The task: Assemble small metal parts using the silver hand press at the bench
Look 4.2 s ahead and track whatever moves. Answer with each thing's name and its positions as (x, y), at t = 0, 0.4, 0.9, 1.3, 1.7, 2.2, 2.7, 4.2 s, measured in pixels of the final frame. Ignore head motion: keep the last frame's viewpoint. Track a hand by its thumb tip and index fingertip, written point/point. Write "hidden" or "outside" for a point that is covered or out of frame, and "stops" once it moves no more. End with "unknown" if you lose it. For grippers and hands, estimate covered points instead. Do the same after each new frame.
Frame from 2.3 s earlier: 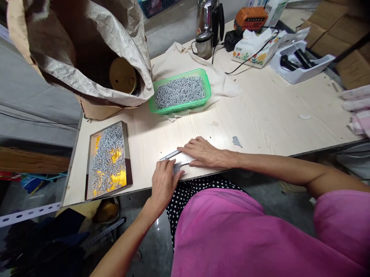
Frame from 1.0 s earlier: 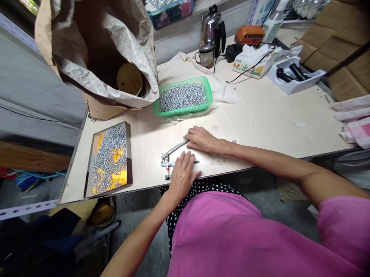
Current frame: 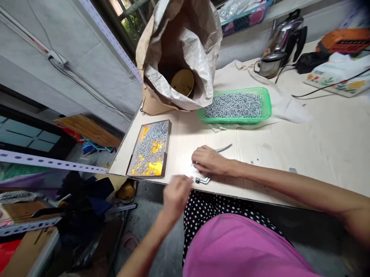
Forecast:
silver hand press: (203, 173) (209, 168) (204, 167) (205, 167) (205, 167) (206, 167) (206, 166) (214, 164)
small metal pin: hidden hidden (177, 164) (200, 172) (202, 173) (202, 174) (202, 175) hidden
left hand: (190, 184)/(193, 181) (155, 164)/(155, 168) (177, 164)/(175, 164) (204, 170)/(197, 173) (207, 173)/(198, 175) (208, 176)/(201, 176) (210, 176)/(200, 177) (221, 168)/(221, 166)
right hand: (194, 164)/(196, 164) (243, 103)/(245, 99) (219, 178)/(220, 175) (220, 171)/(221, 174) (222, 170)/(221, 174) (226, 169)/(223, 173) (219, 174)/(217, 151) (229, 166)/(227, 167)

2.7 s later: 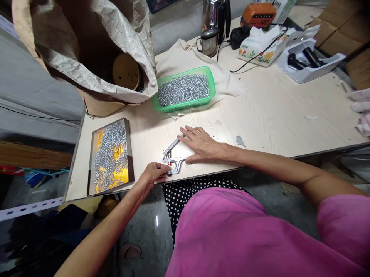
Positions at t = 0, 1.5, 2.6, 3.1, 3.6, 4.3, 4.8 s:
silver hand press: (175, 158) (182, 153) (174, 155) (176, 164) (176, 158) stops
left hand: (177, 167)/(169, 170) (186, 155)/(186, 154) (203, 172)/(199, 158) (207, 176)/(198, 164) (205, 170)/(199, 158) stops
right hand: (186, 162)/(179, 141) (192, 152)/(191, 153) (189, 141)/(186, 140) (167, 167)/(170, 167) (161, 116)/(161, 112) (156, 100)/(161, 86) (176, 128)/(175, 122)

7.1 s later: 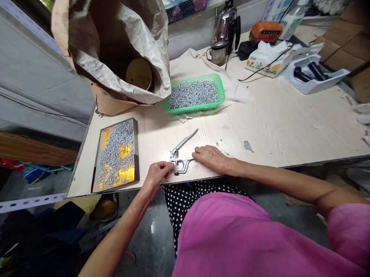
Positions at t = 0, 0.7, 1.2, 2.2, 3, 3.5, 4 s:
silver hand press: (183, 158) (183, 158) (183, 160) (191, 156) (179, 157) (180, 167) (179, 161)
left hand: (178, 164)/(173, 169) (184, 168)/(176, 172) (186, 171)/(177, 174) (196, 160)/(194, 145) (203, 163)/(202, 152) (202, 184)/(205, 177) (123, 157)/(127, 158)
right hand: (197, 157)/(197, 160) (198, 156)/(195, 160) (195, 165)/(184, 141) (201, 160)/(199, 149) (195, 138)/(195, 137) (176, 168)/(180, 168) (175, 110)/(177, 111)

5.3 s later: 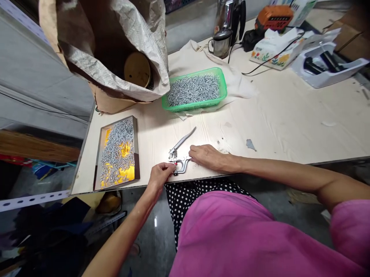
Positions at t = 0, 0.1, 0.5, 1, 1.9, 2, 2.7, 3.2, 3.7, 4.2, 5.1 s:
silver hand press: (182, 158) (181, 158) (181, 158) (182, 159) (189, 154) (190, 155) (180, 161) (181, 168) (177, 172) (178, 166) (180, 162)
left hand: (180, 164)/(175, 168) (180, 164)/(175, 169) (182, 166)/(176, 170) (183, 168)/(176, 171) (192, 159)/(193, 148) (193, 157)/(193, 152) (210, 173)/(208, 156) (201, 184)/(202, 176) (118, 155)/(118, 156) (116, 153)/(118, 154) (178, 170)/(174, 173)
right hand: (193, 156)/(193, 159) (193, 156)/(193, 159) (193, 157)/(191, 160) (195, 163)/(184, 140) (198, 157)/(198, 149) (197, 155)/(198, 152) (191, 136)/(191, 136) (174, 173)/(178, 171) (167, 169)/(168, 170) (192, 97)/(190, 92) (188, 163)/(190, 163)

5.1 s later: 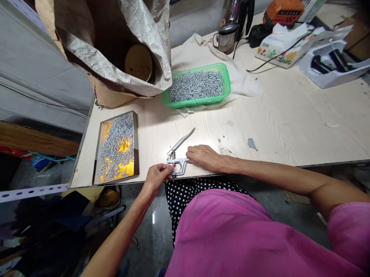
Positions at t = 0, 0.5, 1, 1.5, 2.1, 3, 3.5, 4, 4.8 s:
silver hand press: (180, 159) (179, 159) (180, 160) (180, 158) (188, 153) (177, 158) (175, 163) stops
left hand: (178, 167)/(173, 170) (179, 168)/(173, 173) (181, 170)/(174, 173) (182, 165)/(179, 158) (191, 157)/(190, 150) (207, 172)/(204, 157) (169, 177)/(173, 172) (133, 155)/(136, 156) (120, 143)/(123, 145)
right hand: (188, 160)/(190, 160) (188, 160)/(189, 159) (192, 164)/(181, 141) (190, 160)/(180, 143) (196, 153)/(196, 152) (189, 134)/(189, 134) (169, 172)/(172, 170) (169, 172)/(174, 173) (189, 96)/(185, 85)

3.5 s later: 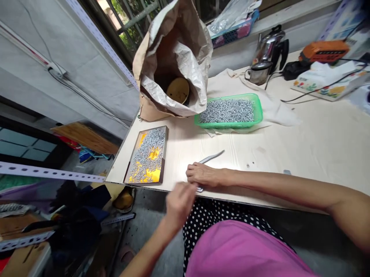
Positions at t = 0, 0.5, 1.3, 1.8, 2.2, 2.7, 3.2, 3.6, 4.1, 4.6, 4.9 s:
silver hand press: (198, 178) (198, 181) (200, 179) (203, 176) (204, 174) (204, 175) (204, 176) (204, 176) (206, 174) (213, 168) (213, 165)
small metal pin: hidden hidden hidden (184, 168) (199, 181) (199, 183) (198, 185) (198, 186) hidden hidden hidden
left hand: (193, 191)/(197, 186) (162, 163)/(164, 164) (152, 150)/(154, 153) (183, 165)/(181, 167) (203, 179)/(197, 183) (204, 183)/(197, 185) (202, 185)/(197, 188) (202, 185)/(196, 188) (203, 182)/(200, 178) (218, 176)/(219, 161) (218, 167)/(217, 165)
right hand: (191, 185)/(195, 185) (192, 185)/(197, 189) (222, 119)/(219, 110) (216, 180)/(218, 182) (218, 175)/(217, 178) (218, 174)/(215, 178) (219, 182)/(210, 155) (219, 183)/(208, 155) (218, 177)/(217, 168) (223, 177)/(222, 165) (222, 164)/(222, 167)

